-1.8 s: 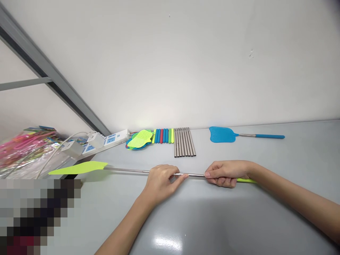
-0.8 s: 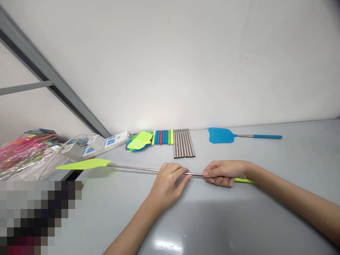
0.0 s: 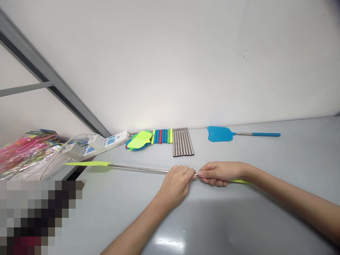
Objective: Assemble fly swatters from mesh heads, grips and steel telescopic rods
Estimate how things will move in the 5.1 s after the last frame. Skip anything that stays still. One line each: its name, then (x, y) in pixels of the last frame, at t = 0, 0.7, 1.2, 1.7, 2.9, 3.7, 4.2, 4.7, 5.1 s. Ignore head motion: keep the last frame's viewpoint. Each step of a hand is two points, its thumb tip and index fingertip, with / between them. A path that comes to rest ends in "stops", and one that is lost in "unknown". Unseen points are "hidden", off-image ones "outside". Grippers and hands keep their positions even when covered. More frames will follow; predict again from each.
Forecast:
neon yellow telescopic fly swatter: (158, 171) (153, 167) (149, 167) (148, 168) (145, 166) (140, 167) (146, 165) (143, 165) (133, 168)
left hand: (191, 176)/(193, 181) (186, 175)/(185, 180) (181, 172)/(179, 178) (180, 172)/(177, 177) (176, 169)/(173, 174) (182, 170)/(183, 170) (186, 172)/(186, 171) (189, 176)/(187, 180) (187, 182)/(179, 180)
right hand: (198, 174)/(210, 182) (197, 176)/(210, 183) (199, 176)/(210, 183) (202, 174)/(214, 181) (206, 171)/(217, 177) (210, 173)/(217, 177) (203, 177)/(201, 184) (196, 179)/(207, 187) (197, 184)/(211, 189)

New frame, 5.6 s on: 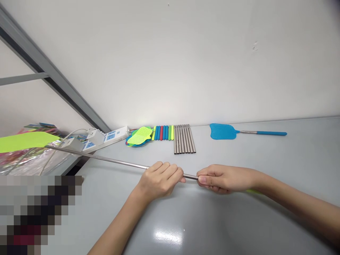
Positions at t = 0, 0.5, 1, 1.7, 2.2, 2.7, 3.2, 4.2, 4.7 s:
neon yellow telescopic fly swatter: (133, 165) (134, 161) (140, 162) (133, 158) (130, 182) (129, 172) (141, 174) (143, 175) (140, 170)
left hand: (184, 176)/(176, 175) (183, 172)/(178, 174) (179, 167)/(180, 166) (205, 189)/(203, 192) (195, 174)/(200, 197) (197, 176)/(192, 196) (201, 183)/(188, 195) (191, 177)/(180, 188) (182, 173)/(170, 183)
right hand: (201, 184)/(215, 187) (201, 180)/(210, 190) (211, 169)/(217, 180) (213, 167)/(219, 180) (205, 188)/(212, 197) (200, 187)/(208, 199) (204, 189)/(219, 201) (215, 186)/(229, 190) (215, 182)/(231, 189)

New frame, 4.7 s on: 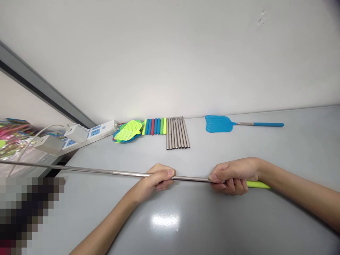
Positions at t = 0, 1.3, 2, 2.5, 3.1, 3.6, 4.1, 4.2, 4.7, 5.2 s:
neon yellow telescopic fly swatter: (125, 173) (121, 175) (125, 176) (122, 174) (121, 174) (120, 177) (122, 178) (124, 178) (127, 174) (138, 175)
left hand: (174, 173)/(160, 183) (182, 170)/(176, 194) (181, 172)/(168, 192) (177, 168)/(163, 184) (178, 168)/(166, 183) (181, 170)/(170, 188) (184, 173)/(182, 188) (182, 175)/(183, 183) (175, 171)/(183, 177) (174, 170)/(185, 173)
right hand: (210, 180)/(226, 187) (198, 183)/(206, 192) (206, 180)/(222, 192) (212, 176)/(227, 183) (212, 172)/(227, 183) (215, 179)/(223, 191) (215, 186)/(216, 195) (217, 182)/(220, 193) (220, 178)/(221, 191) (219, 177)/(220, 189)

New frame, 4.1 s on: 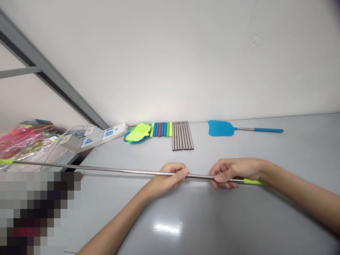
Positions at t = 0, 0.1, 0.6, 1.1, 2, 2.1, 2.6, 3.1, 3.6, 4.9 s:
neon yellow telescopic fly swatter: (135, 171) (137, 171) (139, 168) (148, 169) (157, 165) (163, 166) (180, 178) (194, 170) (199, 171) (200, 172)
left hand: (188, 170)/(186, 183) (187, 171)/(187, 179) (181, 168)/(188, 173) (180, 166)/(189, 171) (175, 163)/(185, 168) (170, 165)/(184, 167) (190, 174)/(199, 179) (164, 154)/(173, 162) (176, 157)/(185, 167) (146, 153)/(144, 159)
right hand: (216, 183)/(217, 191) (218, 179)/(220, 189) (221, 176)/(222, 188) (220, 175)/(221, 186) (219, 174)/(218, 184) (220, 174)/(219, 184) (210, 185)/(208, 190) (219, 176)/(224, 189) (214, 177)/(216, 187) (214, 175)/(217, 186)

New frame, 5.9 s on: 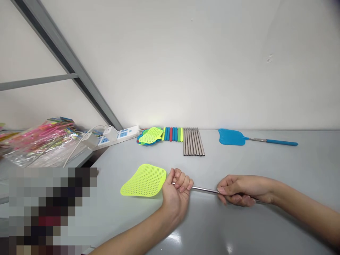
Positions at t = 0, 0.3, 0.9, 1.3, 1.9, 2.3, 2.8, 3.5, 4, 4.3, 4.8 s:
neon yellow telescopic fly swatter: (215, 191) (214, 194) (214, 198) (215, 193) (217, 187) (220, 189) (220, 194) (224, 191) (220, 184) (221, 186) (222, 189)
left hand: (175, 167)/(176, 180) (176, 171)/(179, 184) (182, 172)/(186, 187) (183, 169)/(186, 180) (180, 164)/(181, 170) (179, 166)/(188, 171) (182, 173)/(195, 180) (183, 171)/(196, 182) (173, 164)/(179, 164) (177, 165)/(182, 167) (180, 170)/(187, 170)
right hand: (220, 193)/(226, 204) (217, 196)/(228, 206) (214, 198)/(223, 207) (215, 192)/(221, 206) (220, 186)/(230, 199) (222, 187)/(231, 199) (222, 192)/(237, 204) (217, 188)/(223, 203) (226, 189)/(235, 195) (225, 189)/(233, 199) (224, 189)/(240, 202)

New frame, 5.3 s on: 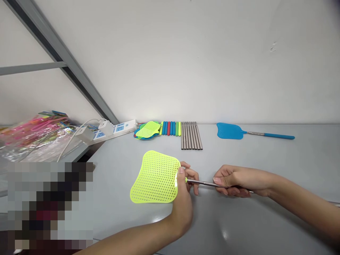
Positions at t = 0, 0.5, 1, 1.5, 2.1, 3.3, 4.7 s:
neon yellow telescopic fly swatter: (219, 186) (220, 186) (223, 184) (227, 183) (227, 182) (224, 188) (238, 176)
left hand: (181, 167)/(190, 169) (183, 168)/(191, 167) (185, 166)/(191, 163) (184, 164)/(187, 156) (185, 164)/(187, 158) (183, 167)/(190, 165) (170, 155)/(177, 161)
right hand: (215, 184)/(226, 194) (211, 182)/(221, 194) (215, 181)/(223, 198) (235, 194)/(236, 200) (233, 189)/(239, 200) (213, 184)/(218, 192) (222, 172)/(227, 180)

